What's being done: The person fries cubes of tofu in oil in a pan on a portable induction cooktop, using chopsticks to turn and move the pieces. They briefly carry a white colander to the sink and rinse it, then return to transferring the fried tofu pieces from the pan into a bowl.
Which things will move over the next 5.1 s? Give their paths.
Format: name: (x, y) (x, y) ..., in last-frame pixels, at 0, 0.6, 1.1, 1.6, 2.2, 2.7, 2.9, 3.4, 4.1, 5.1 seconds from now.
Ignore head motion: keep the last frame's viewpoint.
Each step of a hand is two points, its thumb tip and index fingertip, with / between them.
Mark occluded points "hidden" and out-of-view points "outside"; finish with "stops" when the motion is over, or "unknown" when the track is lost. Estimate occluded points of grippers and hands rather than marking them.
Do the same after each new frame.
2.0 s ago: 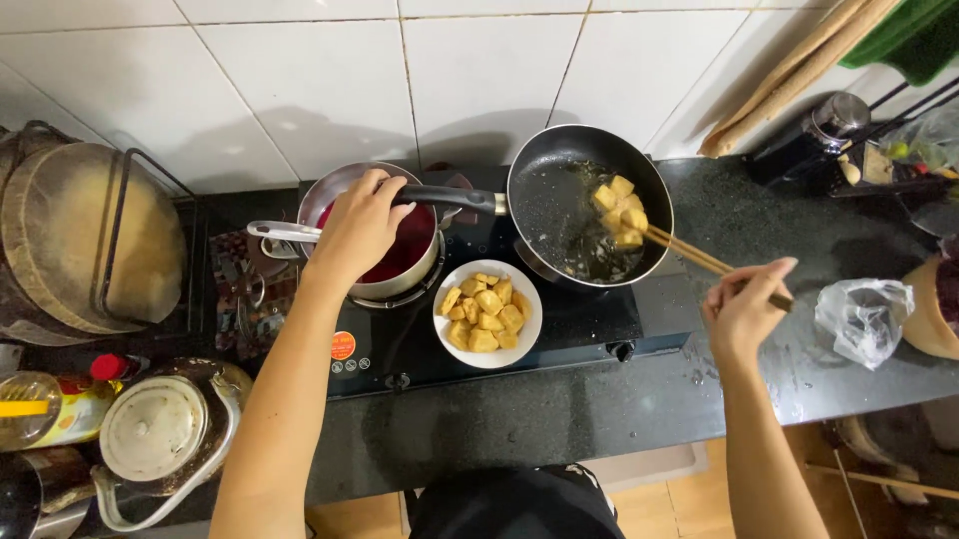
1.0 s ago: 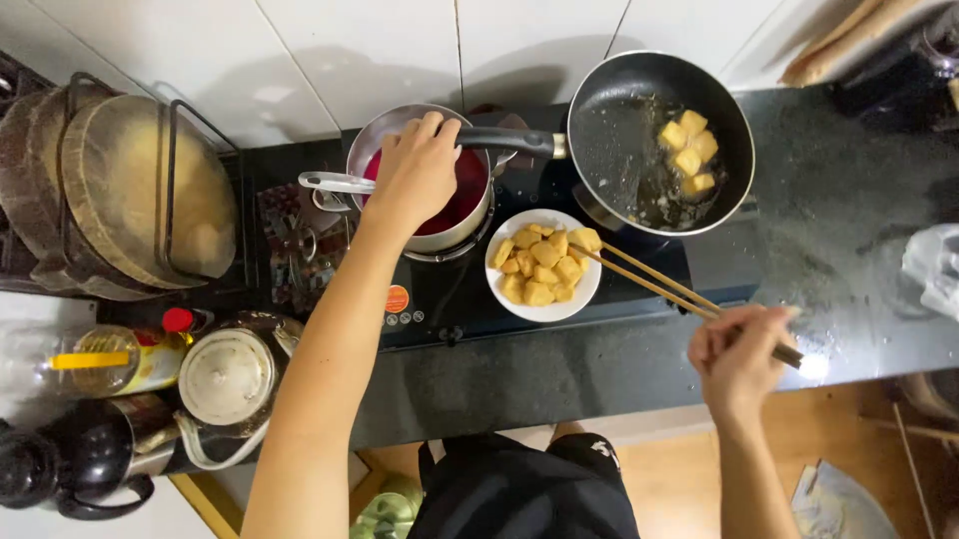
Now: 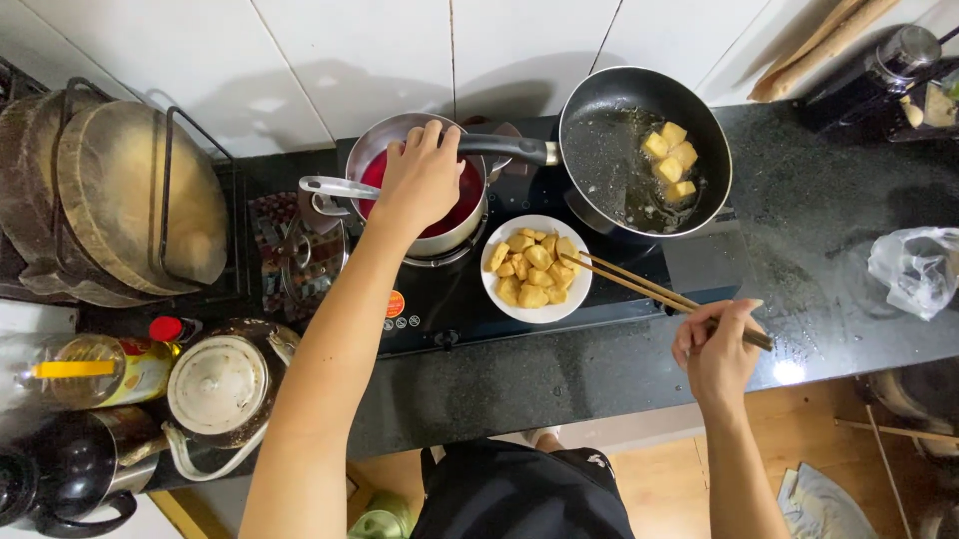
pair of wooden chopsticks: (664, 296) (634, 273) (588, 241) (687, 277) (775, 210) (803, 202) (784, 197) (760, 226) (601, 329) (606, 352)
fried tofu cube: (679, 190) (679, 190) (679, 190) (679, 190) (690, 188) (686, 169) (682, 167) (636, 173) (531, 277) (515, 265)
left hand: (460, 168)/(454, 133) (461, 165)/(456, 132) (458, 166)/(453, 134) (459, 166)/(453, 134) (451, 167)/(449, 138) (444, 167)/(444, 136) (449, 167)/(444, 135) (458, 157)/(450, 131) (453, 160)/(443, 128) (471, 211)/(443, 165)
right hand: (753, 300)/(698, 324) (661, 233)/(647, 278) (564, 224)/(579, 248) (716, 256)/(695, 285) (805, 195)/(775, 225) (893, 187)/(827, 219) (863, 180)/(800, 212) (861, 219)/(781, 258) (649, 336)/(612, 351) (636, 377)/(616, 382)

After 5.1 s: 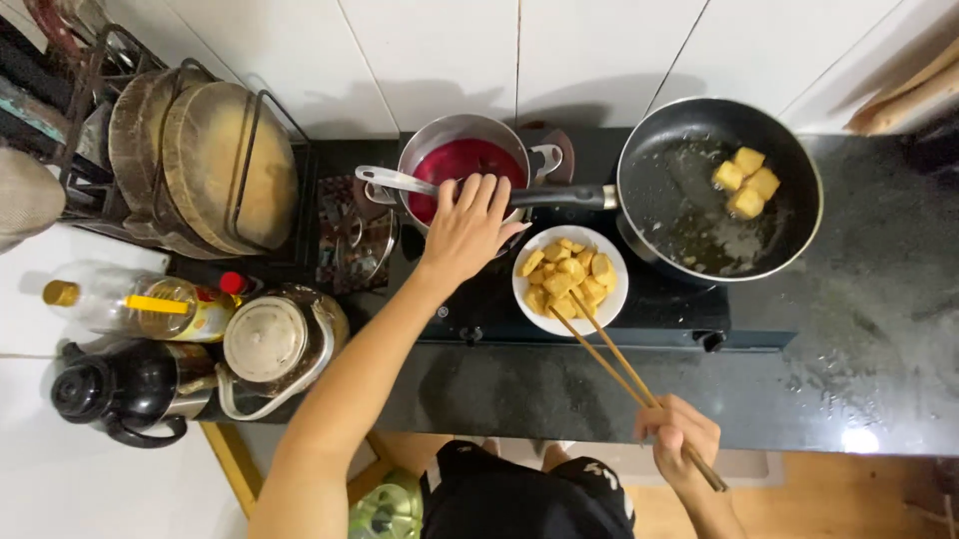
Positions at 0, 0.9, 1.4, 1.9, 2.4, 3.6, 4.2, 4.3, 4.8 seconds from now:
black frying pan: (719, 189) (747, 203) (763, 217) (768, 229) (779, 228) (783, 213) (735, 214) (736, 214) (750, 214)
pair of wooden chopsticks: (637, 388) (883, 326) (855, 246) (852, 243) (939, 275) (858, 193) (675, 283) (678, 284) (834, 193)
fried tofu cube: (746, 202) (746, 202) (763, 207) (767, 212) (810, 222) hidden hidden hidden hidden
left hand: (523, 224)/(503, 175) (546, 267)/(516, 254) (584, 332)/(575, 328) (647, 341)/(634, 360) (689, 363)/(661, 377) (727, 361)/(727, 371) (703, 362)/(712, 368) stops
right hand: (663, 420)/(644, 419) (933, 346)/(877, 373) (894, 234)/(852, 263) (900, 220)/(844, 260) outside/(953, 294) (942, 164)/(866, 208) (739, 258)/(699, 300) (742, 260)/(703, 301) (871, 169)/(840, 210)

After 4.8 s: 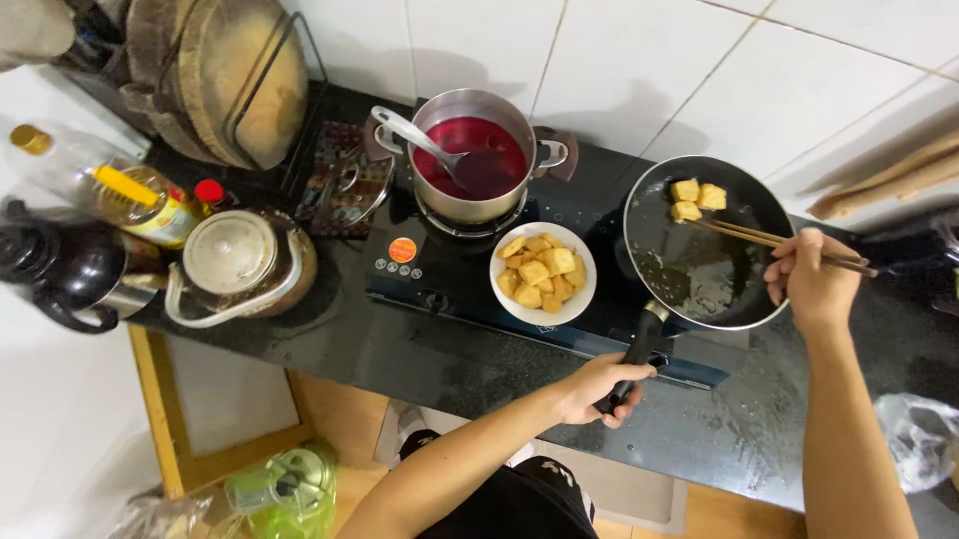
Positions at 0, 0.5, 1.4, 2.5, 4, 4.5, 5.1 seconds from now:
pair of wooden chopsticks: (779, 243) (769, 238) (851, 308) (614, 229) (789, 213) (752, 226) (750, 248)
fried tofu cube: (685, 211) (694, 210) (743, 235) (532, 237) hidden hidden hidden
fried tofu cube: (685, 190) (685, 190) (685, 190) (685, 190) (685, 190) (679, 194) (676, 218)
right hand: (811, 227)/(781, 259) (810, 220)/(771, 251) (958, 322)/(908, 336) (667, 180)/(637, 233) (836, 185)/(790, 236) (767, 213)/(744, 238) (783, 229)/(745, 261)

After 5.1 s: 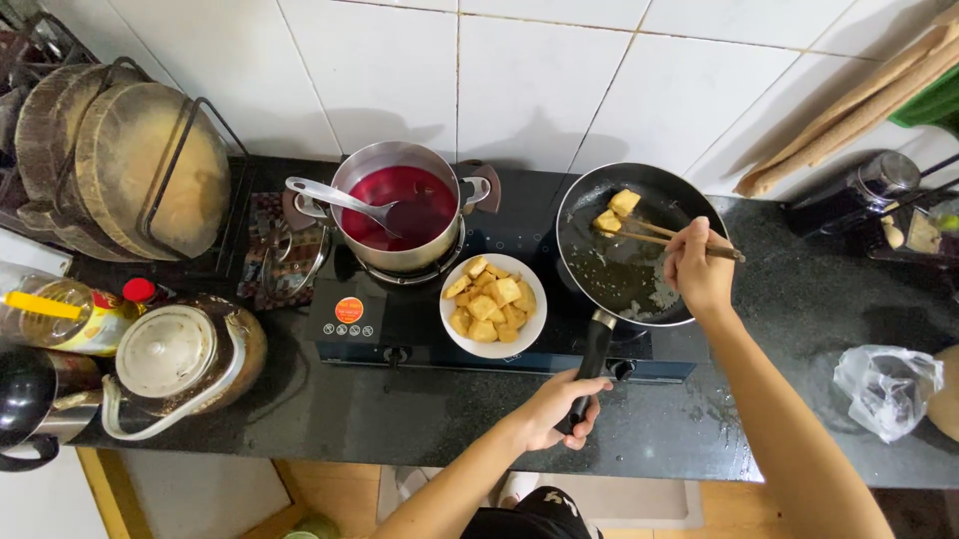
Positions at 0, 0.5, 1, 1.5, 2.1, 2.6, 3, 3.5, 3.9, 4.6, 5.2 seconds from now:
pair of wooden chopsticks: (674, 240) (669, 258) (699, 270) (574, 255) (571, 253) (566, 251) (688, 207) (693, 201) (709, 210) (683, 239) (714, 256)
fried tofu cube: (607, 222) (601, 235) (607, 243) (501, 258) stops
fried tofu cube: (623, 202) (623, 202) (623, 202) (623, 202) (623, 202) (623, 202) (615, 204) (623, 204) (622, 210) (614, 218) (622, 226)
right hand: (698, 218)/(673, 252) (701, 237)/(670, 271) (767, 251)/(718, 280) (629, 214)/(598, 255) (601, 210)/(581, 256) (592, 210)/(580, 259) (709, 185)/(688, 223) (704, 191)/(697, 213) (759, 179)/(726, 216) (704, 222)/(682, 254) (791, 241)/(746, 263)

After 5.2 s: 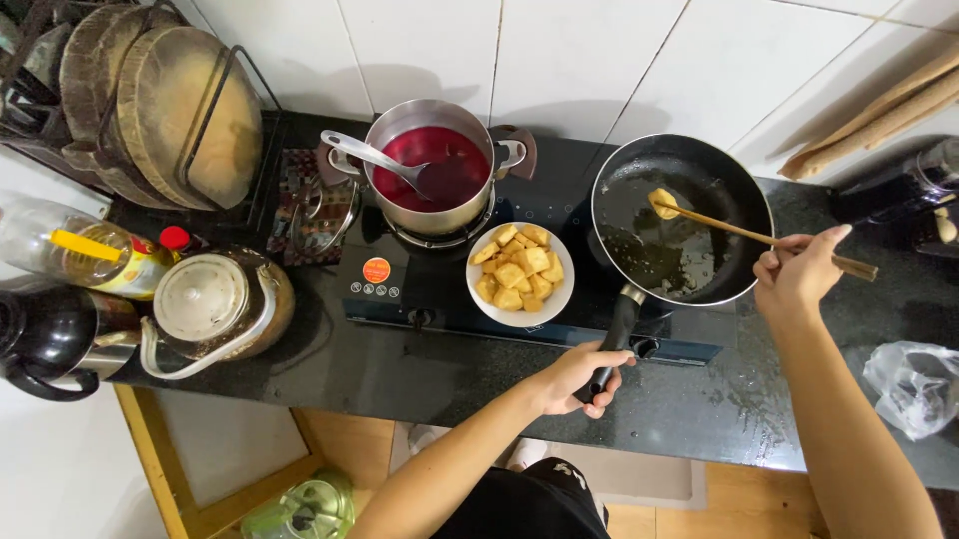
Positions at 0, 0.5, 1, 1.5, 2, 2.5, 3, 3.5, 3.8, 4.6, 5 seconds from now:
black frying pan: (682, 220) (671, 218) (659, 215) (654, 217) (656, 216) (654, 216) (656, 218) (654, 213) (656, 216) (666, 220) (680, 223)
pair of wooden chopsticks: (761, 238) (734, 270) (628, 311) (584, 336) (580, 341) (586, 340) (635, 315) (534, 262) (528, 270) (715, 278) (820, 367)
fried tofu cube: (662, 202) (609, 225) (525, 288) (516, 287) (520, 287) (519, 299) (534, 284) hidden hidden hidden hidden
left hand: (626, 353)/(630, 366) (623, 355)/(624, 364) (619, 356)/(615, 364) (614, 361)/(606, 374) (613, 354)/(608, 368) (613, 354)/(607, 371) (617, 360)/(618, 363) stops
right hand: (849, 226)/(796, 248) (834, 255)/(776, 284) (693, 283)/(652, 319) (609, 340)/(597, 365) (582, 360)/(587, 365) (609, 343)/(600, 370) (707, 299)/(657, 327) (532, 273)/(537, 274) (521, 287)/(526, 285) (787, 292)/(727, 310) (915, 449)/(808, 390)

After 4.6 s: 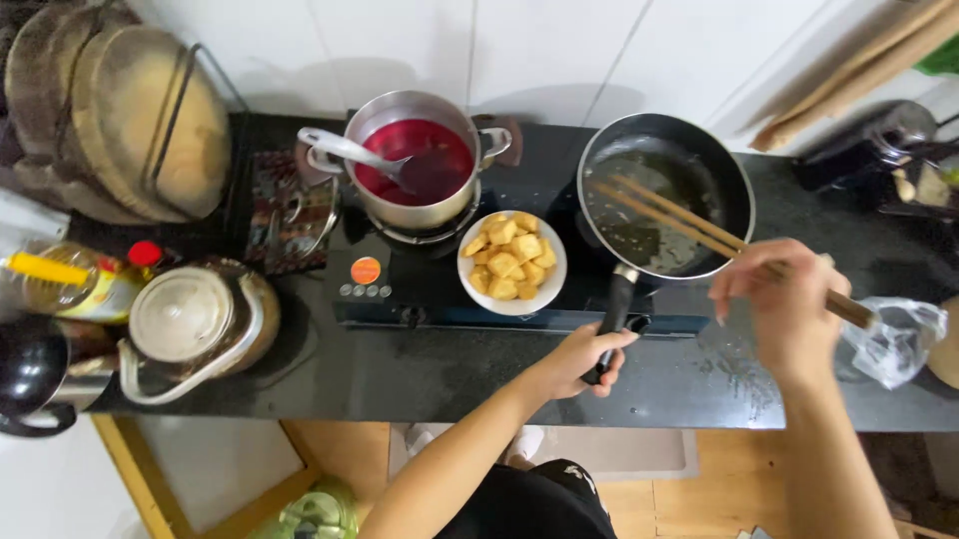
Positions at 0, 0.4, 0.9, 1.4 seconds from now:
black frying pan: (665, 196) (679, 198) (692, 189) (694, 188)
pair of wooden chopsticks: (727, 247) (829, 324) (735, 324) (711, 307)
left hand: (631, 335)/(624, 343) (634, 334)/(624, 341) (643, 322)/(622, 335) (653, 323)/(633, 340)
right hand: (800, 253)/(739, 277) (926, 391)/(818, 347) (717, 357)/(723, 348) (689, 327)/(685, 329)

